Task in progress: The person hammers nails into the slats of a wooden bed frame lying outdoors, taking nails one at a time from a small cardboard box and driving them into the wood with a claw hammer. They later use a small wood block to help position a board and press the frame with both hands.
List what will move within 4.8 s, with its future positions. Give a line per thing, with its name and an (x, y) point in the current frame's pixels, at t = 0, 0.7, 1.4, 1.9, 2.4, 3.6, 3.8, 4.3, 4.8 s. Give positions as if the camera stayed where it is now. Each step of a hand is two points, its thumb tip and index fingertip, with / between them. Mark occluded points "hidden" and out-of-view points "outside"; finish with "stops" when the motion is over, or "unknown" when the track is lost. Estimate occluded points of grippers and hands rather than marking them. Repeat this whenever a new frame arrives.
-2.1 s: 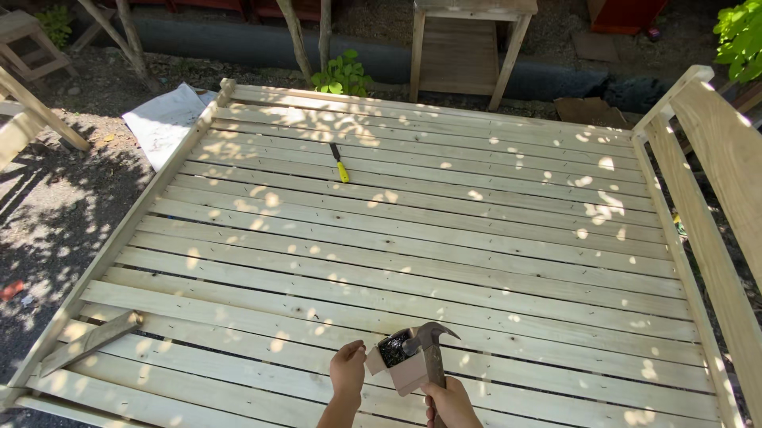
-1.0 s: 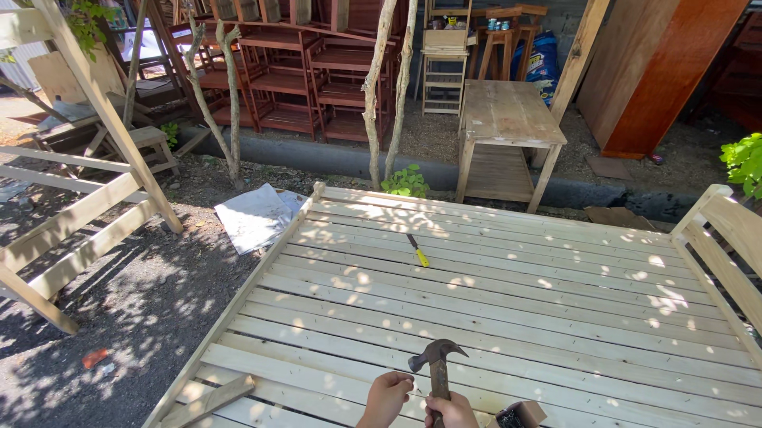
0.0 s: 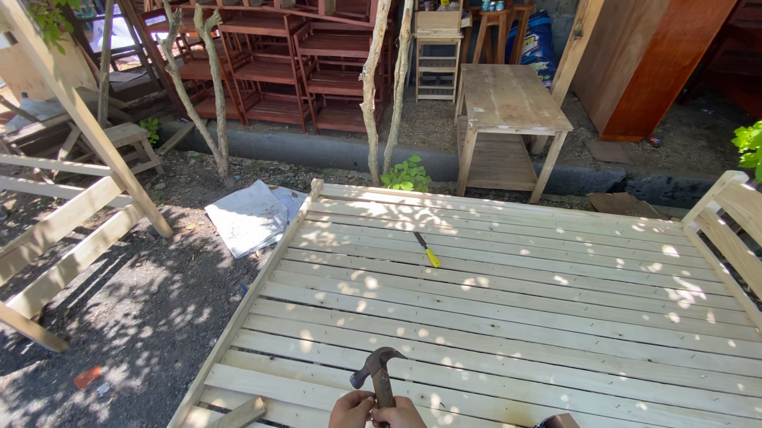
claw hammer: (383, 390) (361, 361) (329, 367) (301, 385) (287, 420) (195, 396) (169, 395) outside outside
small metal nails: (373, 404) (355, 378) (327, 369) hidden hidden (196, 389) (170, 393) (77, 400) (142, 421)
left hand: (379, 388)/(384, 386) (361, 359)/(364, 367) (331, 351)/(341, 361) (316, 371)/(317, 396) (241, 394)/(250, 394) (197, 380)/(206, 377) (168, 381)/(179, 378) (78, 400)/(92, 398) (151, 417)/(161, 408)
right hand: (363, 406)/(358, 402) (345, 373)/(342, 378) (317, 369)/(312, 374) (290, 390)/(287, 401) (277, 409)/(278, 412) (177, 393)/(179, 393) (151, 394)/(155, 396) (79, 409)/(78, 412) outside

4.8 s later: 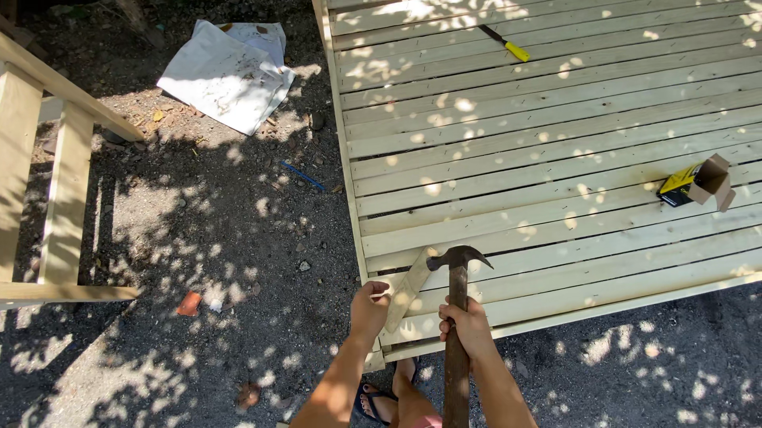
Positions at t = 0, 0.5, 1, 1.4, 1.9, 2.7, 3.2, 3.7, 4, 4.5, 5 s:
claw hammer: (457, 311) (479, 283) (472, 281) (427, 253) (304, 224) (333, 112) (322, 45) (338, 11) (369, 6) (385, 18) (379, 30)
small wood block: (405, 292) (417, 277) (420, 277) (383, 257) (282, 220) (279, 107) (284, 34) outside outside outside outside
left hand: (390, 287)/(388, 278) (428, 289)/(405, 264) (427, 299)/(408, 279) (384, 288)/(372, 255) (290, 250)/(280, 225) (288, 146)/(276, 129) (292, 79)/(286, 68) (320, 37)/(316, 25) (342, 27)/(337, 21) (369, 57)/(367, 42) (365, 57)/(367, 43)
right hand: (440, 302)/(443, 295) (466, 279)/(469, 275) (457, 278)/(459, 277) (418, 244)/(418, 250) (295, 215)/(302, 223) (333, 99)/(334, 108) (313, 45)/(318, 49) (332, 10)/(336, 15) (365, 4)/(369, 9) (378, 18)/(381, 22) (374, 31)/(386, 29)

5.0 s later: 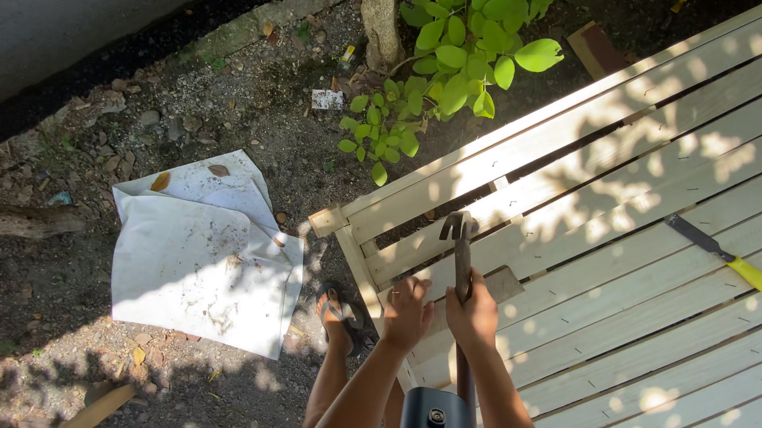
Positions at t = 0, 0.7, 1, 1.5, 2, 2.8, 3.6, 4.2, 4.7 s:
claw hammer: (463, 289) (470, 254) (471, 252) (471, 252) (473, 256) (396, 263) (403, 264) (412, 281) (415, 280)
small wood block: (445, 311) (437, 297) stops
left hand: (432, 305)/(429, 276) (370, 253)/(343, 201) (367, 251)/(348, 204) (364, 249)/(351, 205) (365, 243)/(349, 199) (363, 238)/(316, 230) (370, 239)/(315, 234) (374, 244)/(316, 235) (376, 243)/(328, 223)
right hand: (449, 285)/(468, 260) (455, 248)/(479, 226) (382, 207)/(362, 173) (388, 219)/(365, 182) (454, 254)/(493, 241) (388, 265)/(402, 263) (395, 265)/(409, 269) (406, 289)/(419, 294) (408, 288)/(419, 294)

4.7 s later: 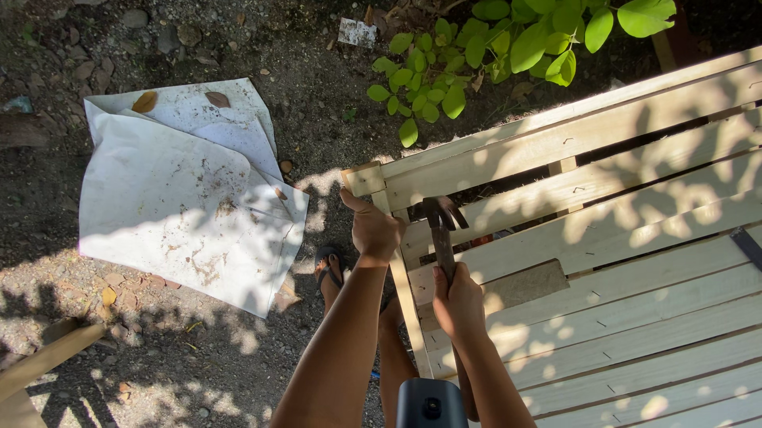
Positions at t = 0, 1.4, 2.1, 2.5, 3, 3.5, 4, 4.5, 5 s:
claw hammer: (445, 264) (440, 259) (439, 241) (430, 250) (440, 264) (445, 255) (428, 240) (436, 240) (439, 235)
left hand: (398, 214)/(350, 184) (396, 220)/(395, 209) (400, 223)/(398, 214) (398, 221)/(395, 214) (400, 218)/(398, 213) (399, 219)/(398, 210) (401, 220)/(389, 223) (401, 219)/(394, 214) (399, 219)/(395, 210)
right hand: (437, 271)/(446, 279) (428, 267)/(441, 266) (427, 249)/(441, 253) (422, 260)/(436, 264) (426, 265)/(438, 268) (432, 260)/(445, 265) (421, 247)/(439, 249) (428, 249)/(442, 253) (430, 244)/(443, 245)

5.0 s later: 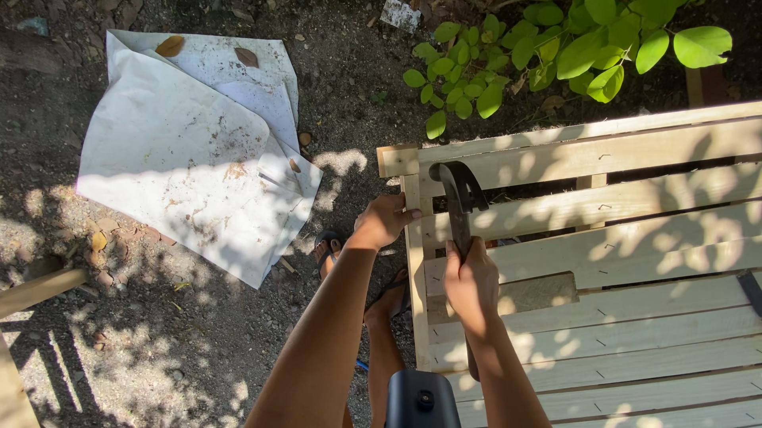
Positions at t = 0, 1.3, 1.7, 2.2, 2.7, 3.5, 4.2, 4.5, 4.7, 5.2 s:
claw hammer: (461, 238) (492, 273) (514, 296) (523, 310) (475, 321) outside outside outside outside outside
small metal nails: hidden hidden hidden hidden hidden (512, 420) outside outside outside outside
left hand: (420, 215)/(416, 206) (414, 195)/(406, 183) (449, 216)/(445, 210) (442, 213)/(438, 209) (381, 234)/(384, 216) (501, 427)/(514, 417) outside outside outside outside
right hand: (450, 245)/(462, 249) (479, 274)/(479, 287) (499, 293)/(495, 301) (512, 299)/(506, 309) (456, 314)/(448, 325) outside outside outside outside outside

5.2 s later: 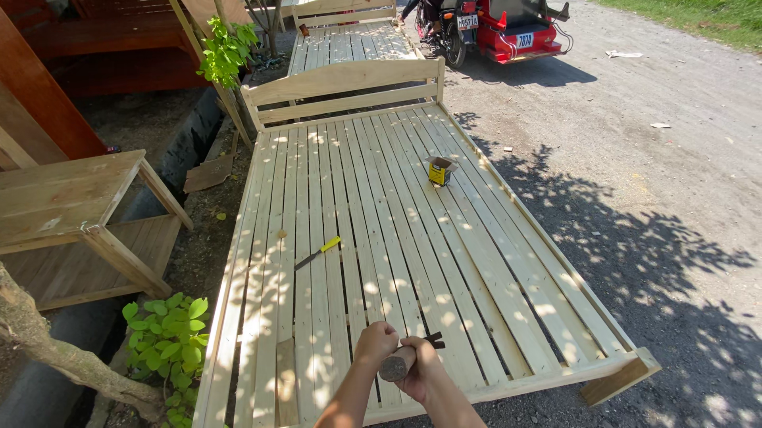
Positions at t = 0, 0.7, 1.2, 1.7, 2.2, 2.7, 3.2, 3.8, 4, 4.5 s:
claw hammer: (405, 355) (409, 346) (408, 346) (343, 360) (331, 393) (329, 368) (366, 336) (387, 337) (381, 335) (345, 343)
small metal nails: (394, 334) (377, 329) (379, 331) (304, 347) (282, 369) (282, 357) (338, 319) (354, 315) (340, 303) hidden
left hand: (393, 337)/(393, 336) (378, 333)/(378, 330) (378, 336)/(379, 333) (304, 351)/(305, 348) (282, 375)/(285, 371) (284, 361)/(286, 357) (339, 321)/(341, 319) (354, 315)/(357, 314) (341, 306)/(345, 306) (277, 324)/(281, 319)
right hand: (406, 340)/(394, 347) (413, 329)/(407, 337) (412, 328)/(407, 335) (348, 344)/(344, 352) (333, 375)/(327, 383) (331, 353)/(326, 359) (369, 317)/(363, 327) (387, 320)/(382, 328) (381, 320)/(378, 329) (346, 327)/(343, 331)

